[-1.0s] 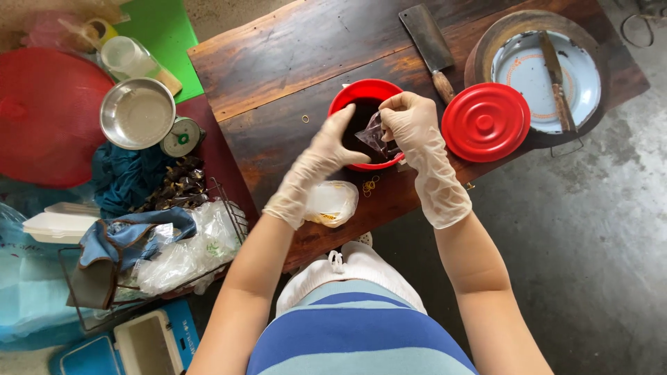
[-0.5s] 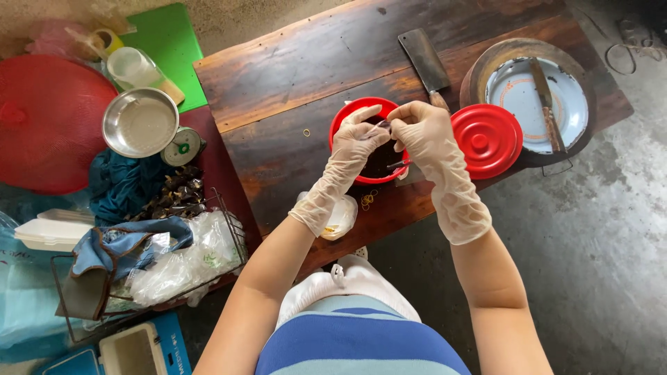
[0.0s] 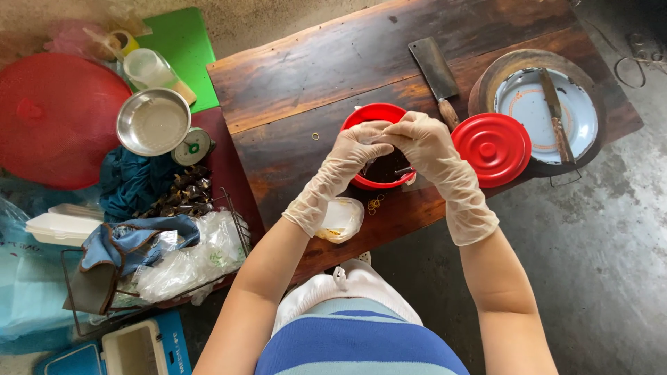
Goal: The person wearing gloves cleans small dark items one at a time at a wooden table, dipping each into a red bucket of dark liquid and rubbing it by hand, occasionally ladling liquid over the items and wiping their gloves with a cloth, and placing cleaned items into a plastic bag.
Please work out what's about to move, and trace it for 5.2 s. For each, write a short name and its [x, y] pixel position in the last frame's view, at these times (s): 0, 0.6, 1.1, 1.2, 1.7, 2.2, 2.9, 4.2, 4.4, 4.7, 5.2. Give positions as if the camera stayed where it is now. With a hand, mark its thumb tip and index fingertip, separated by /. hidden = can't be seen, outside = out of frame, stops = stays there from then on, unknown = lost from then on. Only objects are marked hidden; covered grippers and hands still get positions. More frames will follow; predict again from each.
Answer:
small clear plastic bag of dark sauce: [377, 144] [372, 139] [364, 136] [363, 135] [357, 131] [350, 134] [340, 111] [332, 145] [323, 139] [338, 127] [325, 141]
left hand: [390, 148]/[391, 136] [389, 126]/[385, 114] [374, 119]/[370, 108] [375, 116]/[371, 107] [376, 102]/[373, 95] [362, 129]/[368, 110] [337, 83]/[341, 94] [360, 127]/[359, 91] [347, 131]/[354, 72] [346, 123]/[347, 116] [347, 116]/[346, 121]
right hand: [386, 140]/[387, 132] [387, 127]/[389, 119] [376, 125]/[376, 108] [374, 121]/[374, 106] [365, 112]/[366, 101] [355, 110]/[354, 108] [348, 131]/[354, 93] [355, 124]/[346, 109] [363, 123]/[361, 119] [355, 126]/[357, 128] [355, 116]/[352, 108]

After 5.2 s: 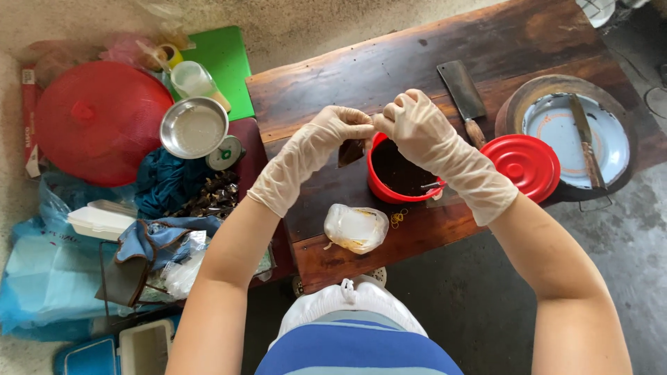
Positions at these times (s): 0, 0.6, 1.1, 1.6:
left hand: [374, 128]/[374, 133] [358, 133]/[359, 138] [360, 140]/[359, 139] [373, 135]/[370, 133]
right hand: [382, 129]/[380, 121] [369, 133]/[354, 121] [365, 136]/[362, 130] [375, 143]/[374, 136]

